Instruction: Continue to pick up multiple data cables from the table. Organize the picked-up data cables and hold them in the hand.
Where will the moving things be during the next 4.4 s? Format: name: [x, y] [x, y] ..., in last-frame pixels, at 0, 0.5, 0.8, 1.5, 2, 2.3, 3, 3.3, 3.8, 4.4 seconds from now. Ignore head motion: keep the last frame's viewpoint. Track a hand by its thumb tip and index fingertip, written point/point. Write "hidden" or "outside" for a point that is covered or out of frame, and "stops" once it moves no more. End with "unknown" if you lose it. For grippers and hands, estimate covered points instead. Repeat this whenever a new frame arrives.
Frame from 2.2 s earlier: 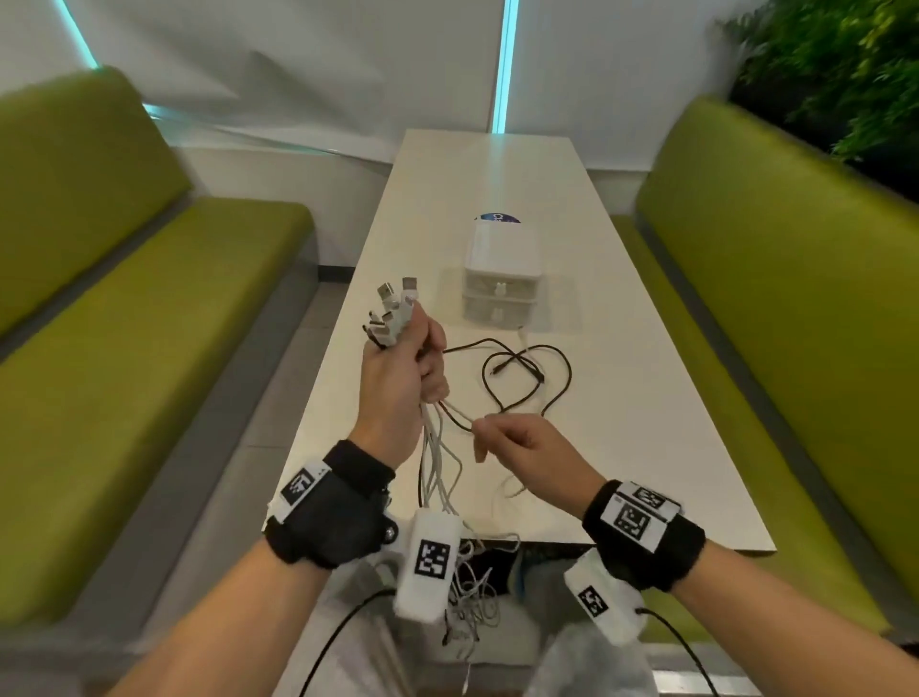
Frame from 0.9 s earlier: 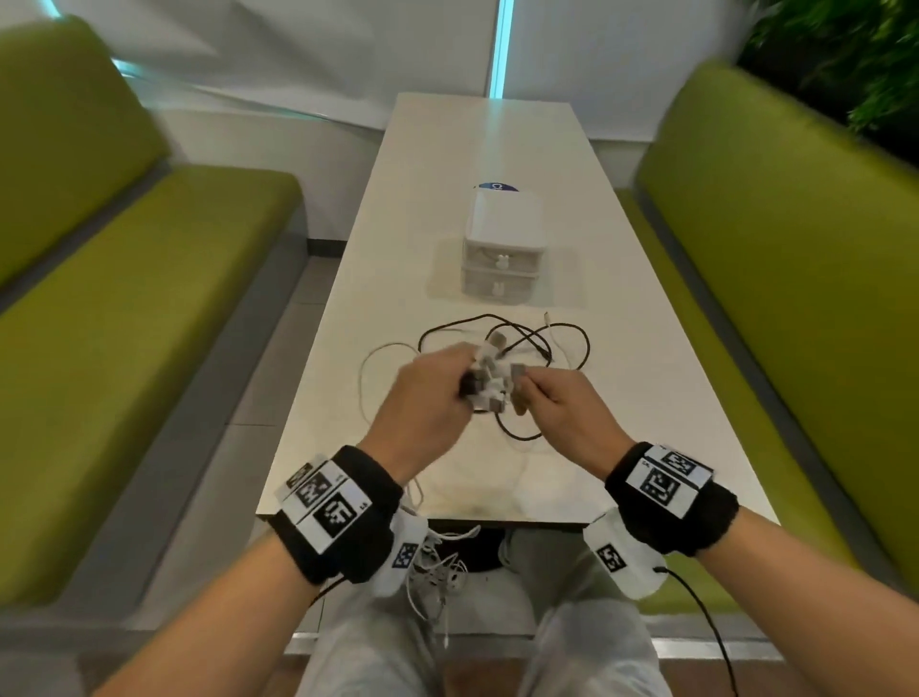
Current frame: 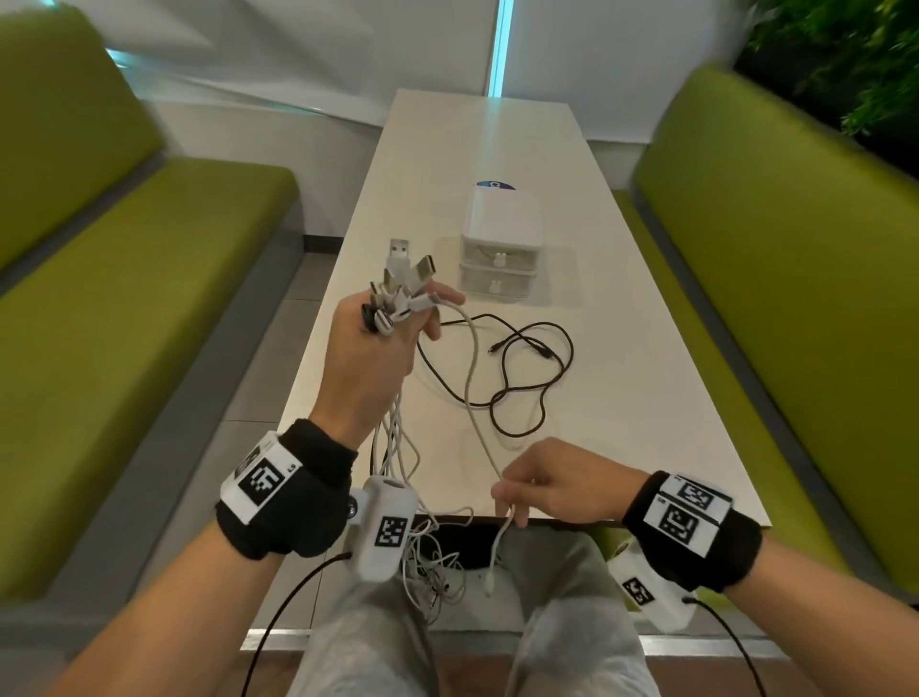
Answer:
bundle of mostly white data cables: [398, 297] [413, 307] [403, 287] [428, 298] [431, 299] [446, 315] [442, 346] [405, 308] [307, 230] [36, 95]
white data cable: [472, 410] [545, 399] [490, 424] [480, 432] [478, 460] [482, 484] hidden hidden hidden hidden
black data cable: [511, 366] [511, 366] [511, 366] [507, 382] [504, 368] [492, 402] [539, 343] [504, 299] [385, 255] [75, 128]
left hand: [422, 289]/[446, 304] [450, 292]/[473, 327] [441, 272]/[467, 308] [458, 288]/[482, 312] [458, 284]/[487, 310] [468, 306]/[484, 298] [477, 333]/[499, 352] [433, 298]/[455, 281] [318, 216]/[330, 237] outside/[15, 103]
right hand: [491, 486]/[501, 517] [524, 407]/[526, 401] [493, 430]/[483, 432] [514, 328]/[517, 334] [516, 283]/[525, 279] [479, 365]/[486, 340] [466, 386]/[449, 347] [419, 366]/[413, 327] [315, 337]/[326, 357] outside

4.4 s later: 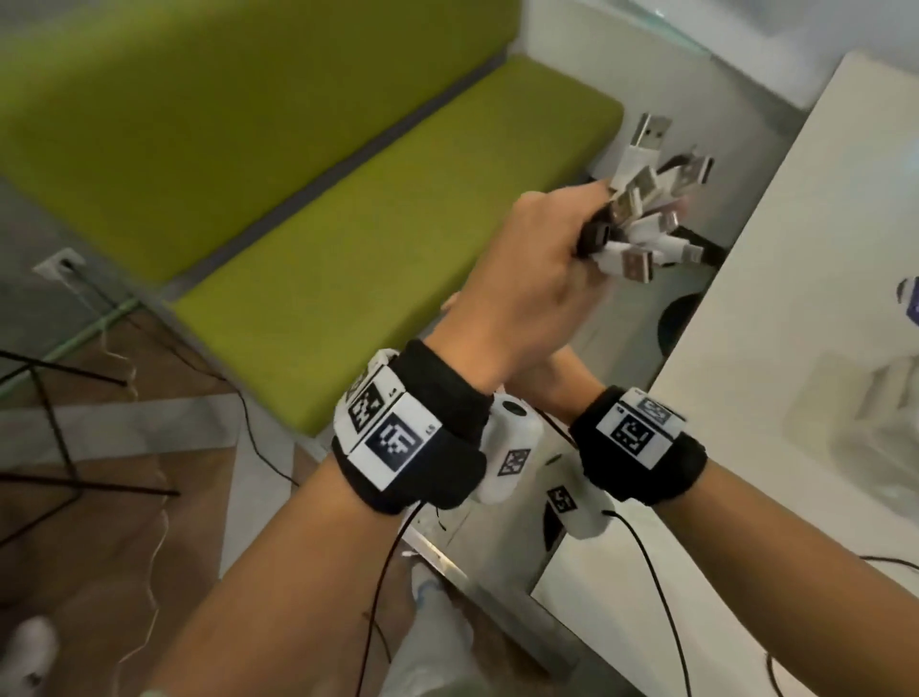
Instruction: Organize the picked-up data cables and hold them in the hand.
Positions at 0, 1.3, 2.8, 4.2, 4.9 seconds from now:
bundle of mostly white data cables: [640, 216] [320, 190] [475, 263] [338, 274] [337, 296]
black data cable: [876, 560] [407, 348] [511, 415] hidden hidden
left hand: [621, 239]/[637, 249] [355, 187]/[364, 196] [496, 258]/[491, 289] [343, 260]/[324, 297] [331, 201]/[308, 249]
right hand: [470, 331]/[467, 345] [422, 339]/[447, 370] [590, 419]/[589, 420] [339, 339]/[339, 351] [372, 357]/[377, 342]

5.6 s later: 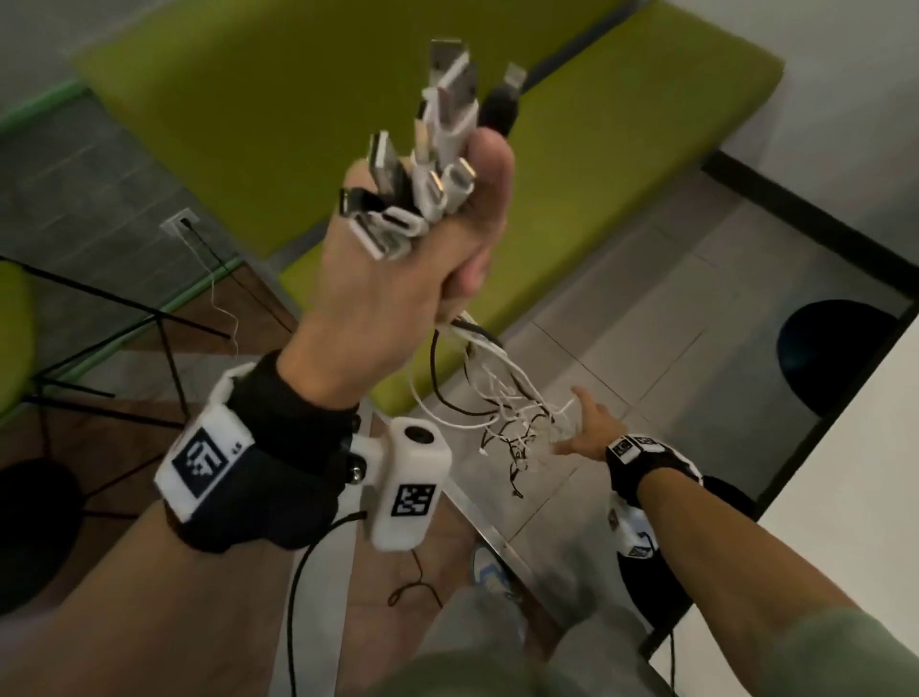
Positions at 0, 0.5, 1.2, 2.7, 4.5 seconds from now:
bundle of mostly white data cables: [425, 175] [523, 235] [522, 178] [431, 135] outside
left hand: [522, 138]/[463, 259] [615, 219]/[563, 317] [579, 189]/[539, 277] [464, 91]/[421, 243] outside/[177, 55]
right hand: [546, 451]/[571, 386] [502, 440]/[494, 398] [631, 432]/[634, 424] [601, 436]/[599, 426] [432, 429]/[442, 430]

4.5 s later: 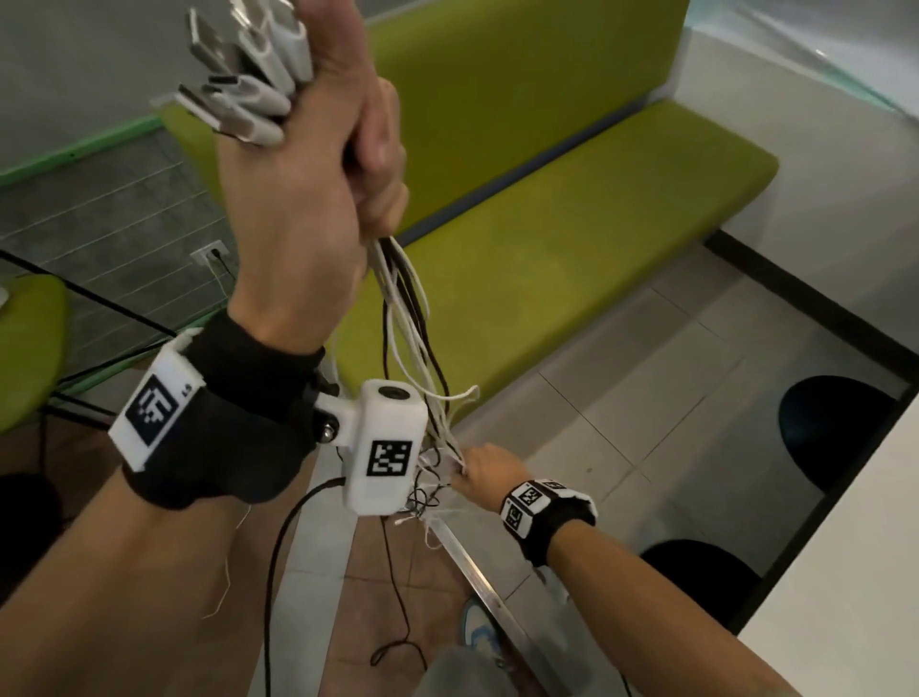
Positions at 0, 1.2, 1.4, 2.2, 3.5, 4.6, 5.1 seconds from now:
bundle of mostly white data cables: [251, 75] [482, 46] [463, 22] [512, 72] [515, 58] [552, 159] [568, 246]
left hand: [369, 39]/[365, 145] [574, 25]/[555, 148] [554, 1]/[536, 112] [579, 2]/[548, 131] [667, 10]/[607, 161] [676, 98]/[573, 246] [677, 194]/[634, 304]

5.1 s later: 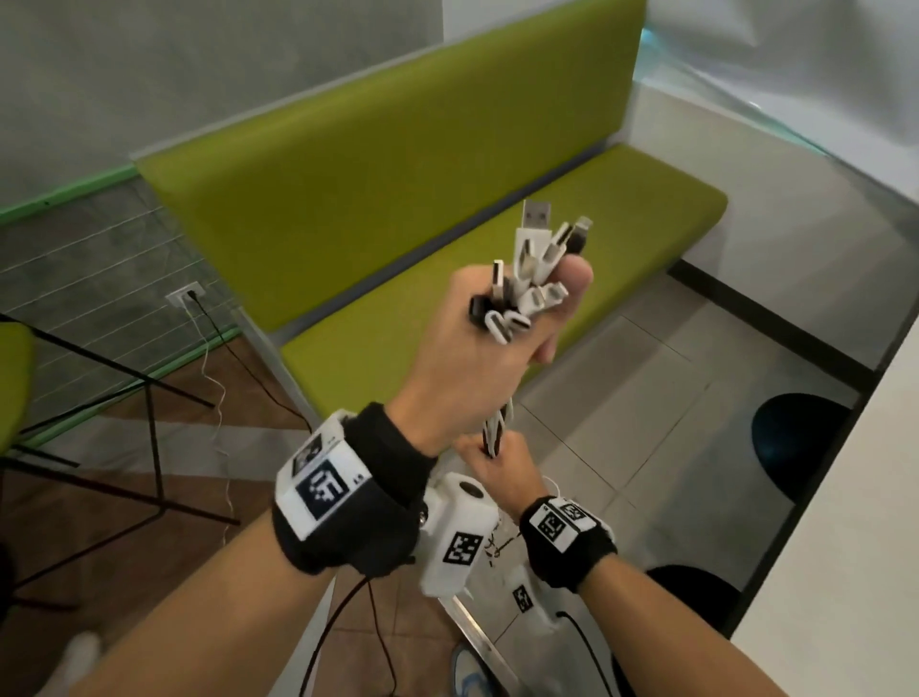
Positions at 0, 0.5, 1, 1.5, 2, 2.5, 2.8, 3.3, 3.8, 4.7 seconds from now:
bundle of mostly white data cables: [523, 285] [506, 280] [529, 305] [522, 295] [486, 253] [438, 209] [305, 161] [345, 158] [338, 146] [381, 171]
left hand: [597, 243]/[569, 339] [570, 249]/[522, 335] [613, 277]/[574, 368] [619, 268]/[555, 351] [565, 227]/[523, 316] [502, 179]/[467, 267] [387, 127]/[377, 210] [414, 113]/[399, 228] [421, 95]/[425, 199] [466, 105]/[437, 214]
right hand: [448, 437]/[488, 467] [475, 505]/[465, 409] [478, 458]/[521, 491] [456, 438]/[485, 455] [454, 467]/[491, 493] [494, 504]/[499, 516] [523, 523]/[528, 526] [545, 471]/[524, 432] [399, 471]/[411, 474] [513, 549]/[521, 492]

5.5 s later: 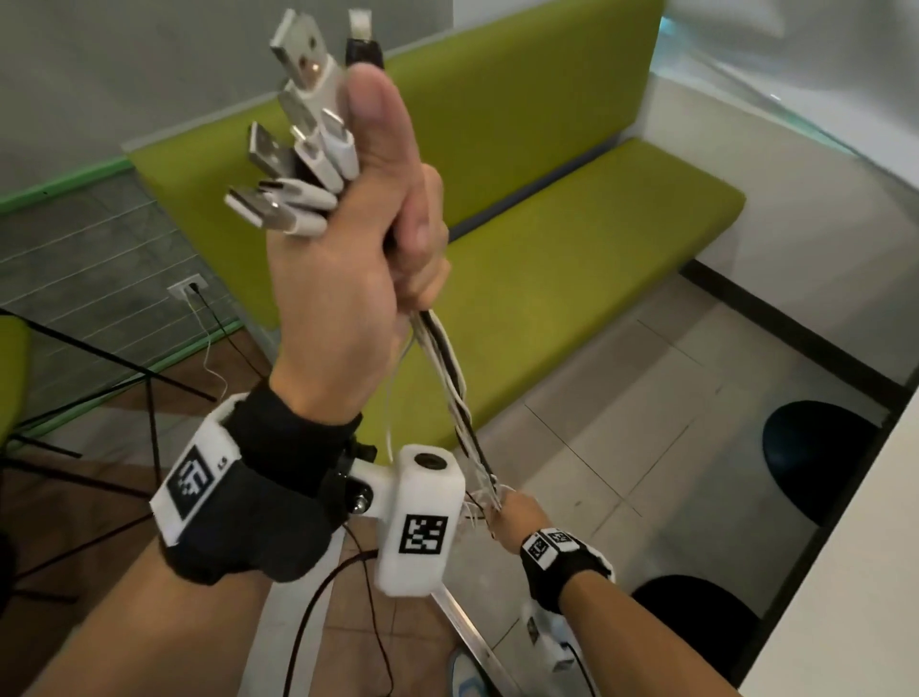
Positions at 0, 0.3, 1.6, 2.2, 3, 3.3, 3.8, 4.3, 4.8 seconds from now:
bundle of mostly white data cables: [307, 151] [382, 215] [321, 203] [278, 193] [263, 185] [310, 223] [387, 249] [604, 368] outside
left hand: [388, 90]/[396, 240] [453, 171]/[422, 282] [373, 156]/[360, 273] [325, 128]/[313, 264] [320, 117]/[327, 246] [357, 155]/[368, 256] [453, 205]/[437, 293] [675, 354]/[640, 416] outside
right hand: [484, 503]/[492, 513] [481, 514]/[498, 447] [551, 514]/[560, 539] [623, 545]/[629, 554] [600, 528]/[609, 525] [630, 531]/[628, 535] [575, 462]/[580, 474] [554, 467]/[557, 382] [886, 635]/[867, 587]

